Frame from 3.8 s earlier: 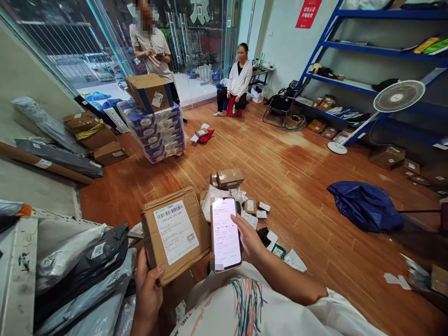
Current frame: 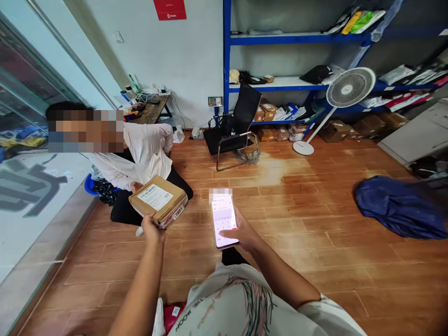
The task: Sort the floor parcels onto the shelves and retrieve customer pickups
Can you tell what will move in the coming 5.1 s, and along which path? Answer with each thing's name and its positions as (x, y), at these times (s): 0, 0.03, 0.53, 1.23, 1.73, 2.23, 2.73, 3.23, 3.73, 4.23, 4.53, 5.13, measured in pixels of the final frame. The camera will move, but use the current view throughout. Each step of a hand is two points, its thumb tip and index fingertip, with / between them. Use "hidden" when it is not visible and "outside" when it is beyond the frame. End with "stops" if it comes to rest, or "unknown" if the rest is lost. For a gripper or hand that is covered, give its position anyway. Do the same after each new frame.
small cardboard box with white label: (158, 201) (159, 195) (141, 154) (118, 101) stops
smartphone: (224, 219) (222, 212) (200, 149) (171, 131) (172, 133) (174, 135) (176, 136) (173, 134) (173, 135) (172, 134) (166, 130) (164, 127)
right hand: (220, 237)/(223, 212) (217, 227)/(222, 205) (205, 156)/(202, 145) (165, 137)/(175, 131) (170, 133)/(179, 130) (176, 132)/(180, 131) (175, 138)/(181, 132) (167, 134)/(177, 131) (165, 136)/(176, 133) (171, 134)/(178, 130) (167, 128)/(172, 127) (162, 123)/(168, 124)

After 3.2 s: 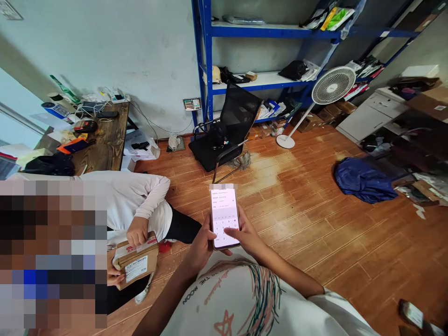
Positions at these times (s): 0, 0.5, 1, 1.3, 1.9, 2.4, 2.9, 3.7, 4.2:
left hand: (217, 235)/(217, 205) (218, 229)/(219, 209) (216, 230)/(217, 208) (212, 237)/(215, 210) (209, 238)/(213, 209) (208, 232)/(211, 204) (209, 229)/(213, 201) stops
right hand: (225, 230)/(227, 206) (223, 235)/(227, 209) (230, 225)/(228, 205) (231, 226)/(226, 209) (227, 225)/(222, 210) (225, 220)/(221, 206) (224, 216)/(221, 202) stops

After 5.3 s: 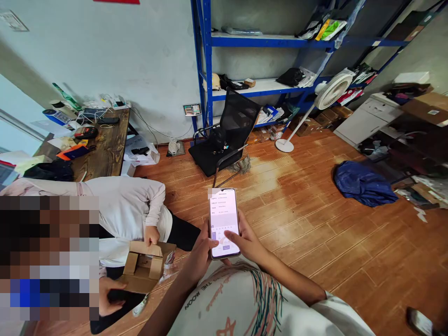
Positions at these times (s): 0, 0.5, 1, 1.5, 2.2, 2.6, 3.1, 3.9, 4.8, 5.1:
smartphone: (224, 224) (226, 230) (227, 234) (227, 236) (228, 233) (227, 232) (228, 230) (225, 224) stops
left hand: (219, 241)/(218, 213) (217, 242)/(219, 219) (226, 247)/(223, 227) (219, 250)/(218, 223) (220, 263)/(221, 222) (221, 267)/(220, 221) (222, 254)/(220, 217) (218, 237)/(216, 213) (225, 241)/(218, 215) (216, 253)/(217, 215)
right hand: (227, 233)/(229, 206) (233, 248)/(231, 211) (234, 259)/(232, 218) (235, 259)/(233, 218) (234, 249)/(231, 218) (234, 249)/(231, 216) (236, 242)/(232, 214) (236, 236)/(230, 208) (234, 246)/(230, 210) (234, 246)/(230, 210)

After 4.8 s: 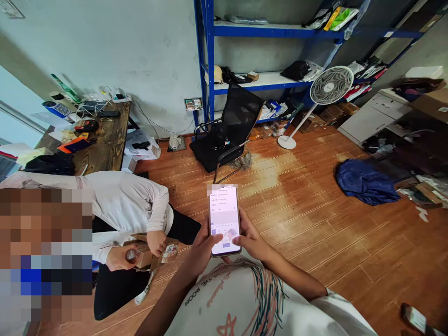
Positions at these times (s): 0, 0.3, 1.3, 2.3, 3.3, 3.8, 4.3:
left hand: (223, 235)/(217, 210) (214, 248)/(216, 209) (217, 240)/(216, 210) (218, 245)/(217, 213) (222, 237)/(218, 216) (220, 247)/(216, 215) (215, 238)/(216, 216)
right hand: (233, 241)/(229, 205) (232, 241)/(229, 205) (232, 229)/(229, 209) (231, 231)/(230, 211) (233, 249)/(230, 211) (230, 250)/(230, 209) (229, 252)/(229, 209)

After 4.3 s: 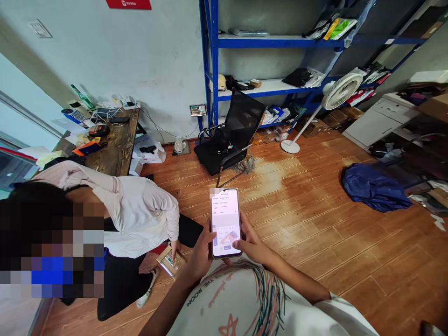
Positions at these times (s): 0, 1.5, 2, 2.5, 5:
smartphone: (225, 222) (233, 210) (323, 204) outside outside
left hand: (218, 231)/(219, 212) (227, 211)/(228, 195) (348, 175)/(343, 184) outside outside
right hand: (232, 244)/(231, 206) (242, 217)/(240, 191) (386, 200)/(352, 188) outside outside

